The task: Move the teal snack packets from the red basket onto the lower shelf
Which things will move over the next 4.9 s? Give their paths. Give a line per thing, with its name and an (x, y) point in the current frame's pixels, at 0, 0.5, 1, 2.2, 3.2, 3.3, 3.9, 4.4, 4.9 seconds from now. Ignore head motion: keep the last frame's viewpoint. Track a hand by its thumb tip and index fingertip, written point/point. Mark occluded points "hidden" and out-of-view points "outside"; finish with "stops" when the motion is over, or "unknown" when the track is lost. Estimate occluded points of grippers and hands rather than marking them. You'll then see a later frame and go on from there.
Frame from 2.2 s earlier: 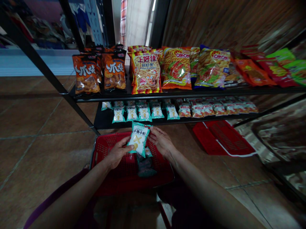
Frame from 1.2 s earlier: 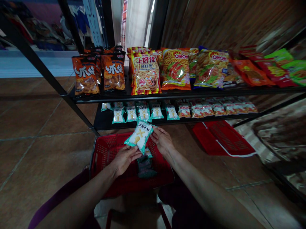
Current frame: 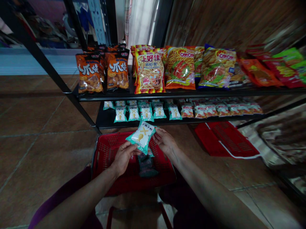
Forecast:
teal and white snack packet: (142, 137) (142, 137) (143, 138) (143, 138) (128, 136) (128, 136) stops
left hand: (138, 145)/(137, 146) (138, 145)/(138, 147) (139, 147)/(139, 151) (146, 148)/(139, 134) (129, 132)/(126, 127) (128, 132)/(126, 126) (129, 133)/(128, 128) (127, 132)/(129, 129) (126, 132)/(129, 129)
right hand: (154, 129)/(158, 129) (156, 128)/(158, 129) (155, 129)/(158, 129) (150, 129)/(151, 130) (143, 139)/(145, 141) (142, 139)/(145, 142) (139, 143)/(142, 145) (139, 145)/(141, 145) (138, 146)/(142, 147)

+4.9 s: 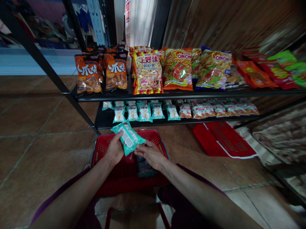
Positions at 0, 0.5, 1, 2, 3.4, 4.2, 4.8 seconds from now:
teal and white snack packet: (129, 137) (129, 137) (128, 138) (127, 140) (132, 131) (126, 137) (127, 136)
left hand: (124, 132)/(128, 129) (123, 131)/(126, 129) (118, 129)/(121, 130) (116, 129)/(117, 132) (122, 133)/(123, 132) (116, 129)/(119, 130) (116, 129)/(119, 129)
right hand: (136, 146)/(140, 146) (137, 146)/(140, 146) (136, 147)/(140, 148) (134, 149)/(137, 148) (140, 141)/(141, 141) (135, 150)/(131, 151) (135, 143)/(137, 145)

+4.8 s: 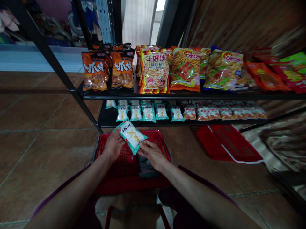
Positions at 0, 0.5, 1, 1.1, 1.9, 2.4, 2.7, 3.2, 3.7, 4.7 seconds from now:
teal and white snack packet: (131, 135) (131, 137) (132, 136) (132, 136) (131, 137) (130, 137) (130, 138) (134, 149) (135, 144) (120, 134)
left hand: (120, 128)/(123, 128) (120, 129)/(124, 129) (122, 127)/(127, 127) (123, 128)/(128, 127) (128, 131)/(130, 129) (128, 133)/(128, 129) (128, 135)/(128, 132) (135, 145)/(135, 141) (130, 152)/(131, 148) (116, 146)/(117, 142)
right hand: (140, 143)/(141, 146) (138, 147)/(143, 146) (137, 148)/(143, 148) (138, 147)/(143, 147) (136, 149)/(140, 148) (134, 151)/(137, 148) (143, 142)/(145, 140) (142, 136)/(142, 137) (144, 132)/(146, 132) (131, 130)/(130, 130)

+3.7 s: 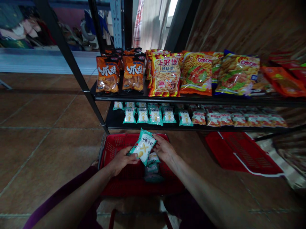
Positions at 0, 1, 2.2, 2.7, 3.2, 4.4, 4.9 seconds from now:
teal and white snack packet: (143, 147) (129, 136) (127, 131) (127, 131) (131, 129) (127, 133) (126, 133)
left hand: (139, 154)/(139, 150) (124, 147)/(125, 143) (125, 143)/(126, 139) (125, 143)/(126, 140) (128, 139)/(128, 136) (124, 144)/(125, 139) (123, 142)/(122, 138)
right hand: (152, 135)/(154, 135) (140, 132)/(138, 132) (134, 141)/(136, 138) (134, 142)/(136, 138) (137, 141)/(139, 137) (133, 139)/(135, 134) (131, 142)/(134, 138)

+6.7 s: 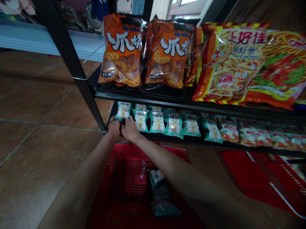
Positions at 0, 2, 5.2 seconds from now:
left hand: (121, 117)/(119, 113) (121, 120)/(119, 112) (126, 127)/(131, 124)
right hand: (123, 126)/(123, 122) (124, 124)/(124, 123) (159, 156)/(158, 148)

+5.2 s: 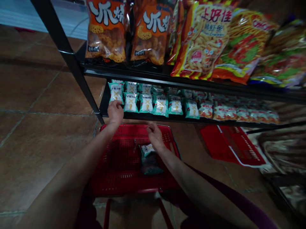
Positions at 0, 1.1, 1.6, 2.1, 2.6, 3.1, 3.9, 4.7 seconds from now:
teal and white snack packet: (148, 150) hidden hidden (156, 156) (160, 157) (153, 158) (153, 170) (152, 166)

